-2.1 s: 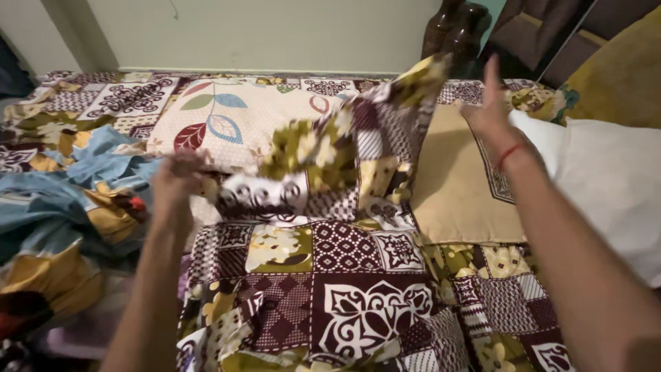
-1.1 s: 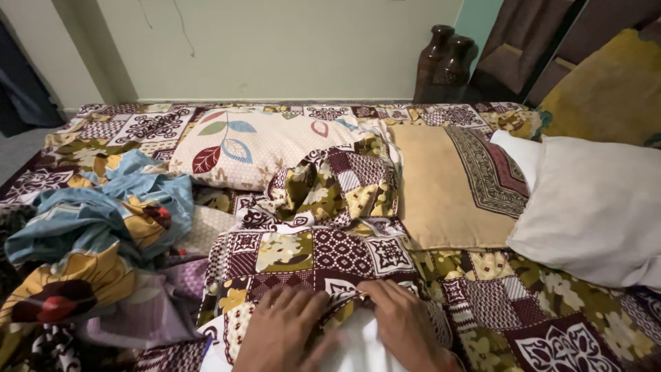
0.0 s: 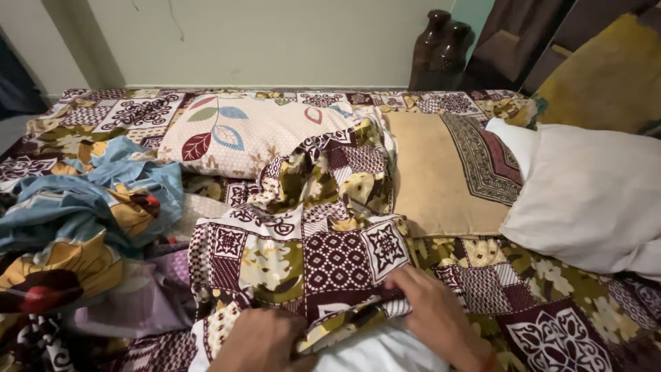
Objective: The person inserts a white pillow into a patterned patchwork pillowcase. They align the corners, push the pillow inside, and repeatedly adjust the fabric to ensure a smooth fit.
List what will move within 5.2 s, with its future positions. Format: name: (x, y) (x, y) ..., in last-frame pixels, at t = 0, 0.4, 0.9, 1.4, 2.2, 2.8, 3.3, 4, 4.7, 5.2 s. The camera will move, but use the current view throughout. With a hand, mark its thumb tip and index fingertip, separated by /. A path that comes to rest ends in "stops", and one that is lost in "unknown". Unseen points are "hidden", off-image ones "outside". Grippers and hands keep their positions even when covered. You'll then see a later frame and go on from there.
patchwork pillowcase: (310, 236) (313, 232) (321, 226) (364, 130) (327, 199) (311, 203) (312, 218) (306, 242) (308, 255) (317, 252)
white pillow with blue trim: (362, 353) (323, 350) (328, 341) (349, 282) (374, 313) (349, 320) (363, 332) (373, 351) (391, 368) (392, 341)
left hand: (304, 349)/(294, 335) (215, 327)/(195, 315) (243, 287)/(248, 266) (452, 188)/(443, 163) (298, 268)/(301, 241) (261, 257)/(261, 255) (309, 290)/(283, 283) (302, 336)/(287, 338) outside (238, 230)/(240, 239)
right hand: (398, 305)/(389, 285) (434, 343)/(431, 328) (404, 299)/(396, 287) (481, 242)/(462, 238) (617, 206)/(615, 183) (373, 234)/(374, 232) (374, 232)/(376, 232) (358, 276)/(358, 274) (389, 292)/(399, 286) (419, 199)/(403, 211)

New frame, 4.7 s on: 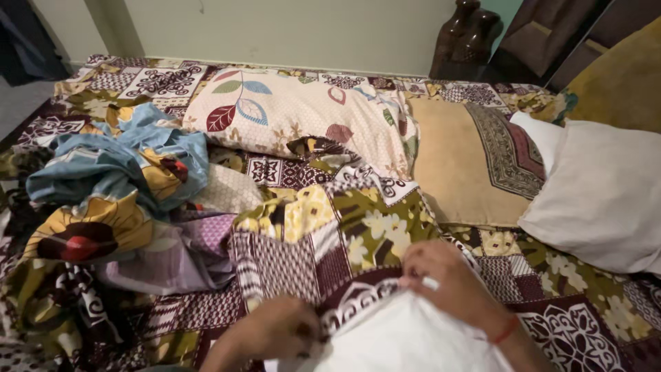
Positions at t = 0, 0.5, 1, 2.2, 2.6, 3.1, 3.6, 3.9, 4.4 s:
patchwork pillowcase: (330, 227) (332, 231) (333, 205) (314, 186) (322, 202) (329, 210) (328, 217) (332, 214) (335, 226)
white pillow with blue trim: (403, 339) (400, 321) (454, 299) (387, 304) (381, 315) (392, 318) (395, 325) (373, 326) (385, 331)
left hand: (308, 349)/(315, 342) (256, 205)/(257, 214) (218, 149)/(212, 128) (247, 119)/(237, 107) (304, 247)/(286, 217) (297, 285)/(297, 274) (317, 311)/(307, 308) (257, 298)/(255, 280) (262, 346)/(258, 347)
right hand: (404, 270)/(414, 265) (435, 187)/(416, 199) (460, 117)/(468, 78) (380, 221)/(376, 196) (403, 243)/(393, 233) (425, 236)/(428, 242) (405, 264)/(408, 249) (392, 265)/(400, 264) (386, 272)/(388, 245)

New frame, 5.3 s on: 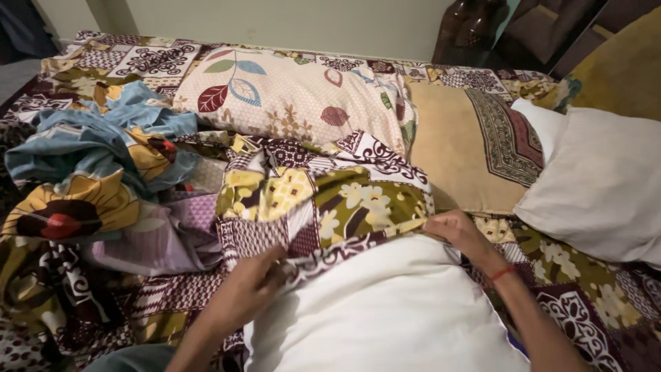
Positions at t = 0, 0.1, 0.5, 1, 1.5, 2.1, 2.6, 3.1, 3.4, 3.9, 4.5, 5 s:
patchwork pillowcase: (320, 207) (319, 212) (320, 210) (314, 210) (326, 222) (323, 220) (331, 203) (325, 160) (324, 159) (324, 173) stops
white pillow with blue trim: (377, 310) (386, 318) (386, 328) (381, 328) (384, 344) (378, 337) (376, 328) (354, 289) (348, 288) (354, 306) (346, 307) (348, 314)
left hand: (286, 284)/(283, 277) (293, 301)/(293, 301) (320, 300)/(305, 278) (378, 258)/(375, 248) (410, 299)/(381, 306) (316, 273)/(308, 278) (283, 223)/(239, 217) (310, 204)/(288, 172) (302, 206)/(297, 198) (314, 232)/(302, 235) (321, 235)/(299, 246) (326, 246)/(295, 253)
right hand: (425, 225)/(433, 238) (424, 237)/(433, 243) (402, 276)/(402, 273) (402, 260)/(398, 237) (411, 303)/(414, 299) (421, 267)/(426, 262) (418, 225)/(438, 199) (379, 207)/(387, 182) (365, 196)/(369, 189) (354, 233)/(376, 228) (352, 233)/(374, 236) (350, 249)/(368, 261)

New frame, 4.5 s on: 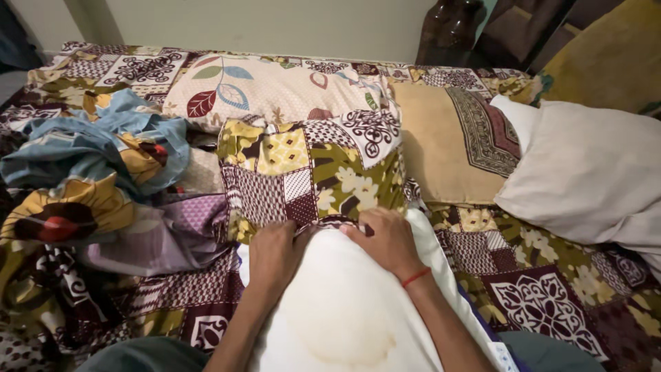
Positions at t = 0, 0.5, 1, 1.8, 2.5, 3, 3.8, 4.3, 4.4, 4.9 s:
patchwork pillowcase: (313, 174) (317, 175) (307, 189) (310, 181) (343, 168) (355, 188) (320, 174) (323, 176) (325, 175) (322, 181)
white pillow with blue trim: (341, 300) (343, 305) (361, 321) (342, 305) (356, 295) (388, 307) (344, 300) (352, 301) stops
left hand: (315, 231)/(294, 242) (319, 241)/(290, 250) (328, 282)/(303, 289) (254, 234)/(243, 234) (285, 221)/(279, 225) (327, 284)/(307, 286) (253, 240)/(258, 238) (264, 251)/(264, 261) (266, 252)/(263, 259) (316, 244)/(297, 214)
right hand: (344, 228)/(365, 230) (343, 243)/(360, 255) (346, 255)/(370, 260) (378, 253)/(388, 226) (437, 214)/(433, 219) (432, 217)/(433, 223) (286, 248)/(292, 200) (319, 213)/(303, 200) (319, 212)/(306, 201) (342, 233)/(340, 209)

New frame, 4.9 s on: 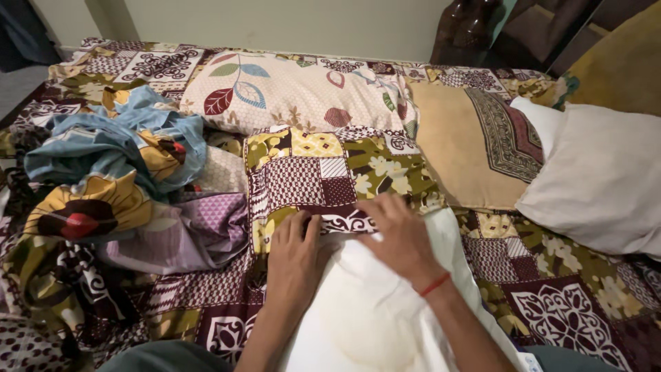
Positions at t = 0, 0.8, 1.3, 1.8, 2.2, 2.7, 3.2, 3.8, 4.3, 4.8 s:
patchwork pillowcase: (341, 181) (334, 184) (346, 186) (355, 181) (345, 181) (351, 186) (345, 179) (345, 176) (346, 180) (340, 178)
white pillow with blue trim: (372, 305) (364, 310) (383, 307) (384, 307) (383, 305) (383, 313) (382, 300) (373, 300) stops
left hand: (334, 245)/(315, 213) (321, 233)/(317, 229) (323, 249)/(318, 249) (336, 244)/(339, 210) (351, 253)/(346, 246) (380, 255)/(355, 258) (335, 232)/(324, 219) (433, 277)/(417, 241) (424, 255)/(422, 243) (417, 263)/(422, 244)
right hand: (361, 233)/(360, 209) (356, 246)/(374, 245) (405, 220)/(412, 229) (397, 238)/(416, 254) (407, 228)/(414, 215) (393, 233)/(399, 238) (415, 236)/(417, 215) (438, 209)/(439, 212) (441, 231)/(442, 233) (438, 248)/(438, 238)

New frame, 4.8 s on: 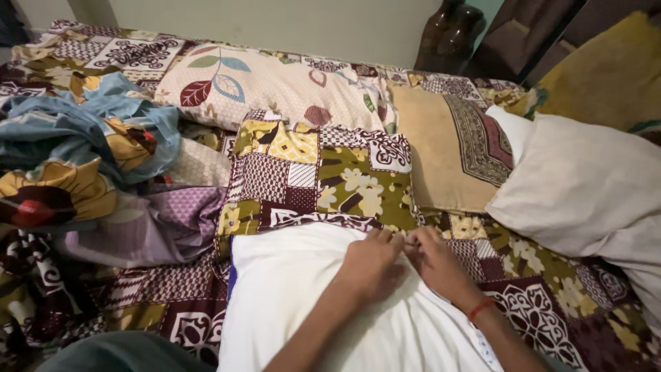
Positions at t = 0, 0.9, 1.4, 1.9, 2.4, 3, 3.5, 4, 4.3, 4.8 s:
patchwork pillowcase: (318, 178) (323, 180) (322, 177) (322, 173) (320, 182) (319, 189) (318, 191) (319, 184) (322, 184) (327, 185)
white pillow with blue trim: (346, 305) (345, 296) (349, 295) (353, 290) (355, 293) (359, 299) (368, 300) (342, 300) stops
left hand: (390, 263)/(396, 244) (237, 236)/(233, 228) (247, 255)/(241, 260) (271, 239)/(276, 216) (310, 247)/(291, 262) (317, 266)/(297, 271) (302, 267)/(296, 268) (231, 242)/(223, 249) (231, 244)/(230, 226) (250, 240)/(247, 214)
right hand: (411, 249)/(412, 239) (278, 265)/(276, 257) (283, 242)/(274, 232) (394, 234)/(395, 217) (399, 218)/(399, 214) (365, 240)/(366, 215) (427, 217)/(417, 199) (416, 234)/(411, 221) (423, 223)/(424, 212) (424, 231)/(425, 229)

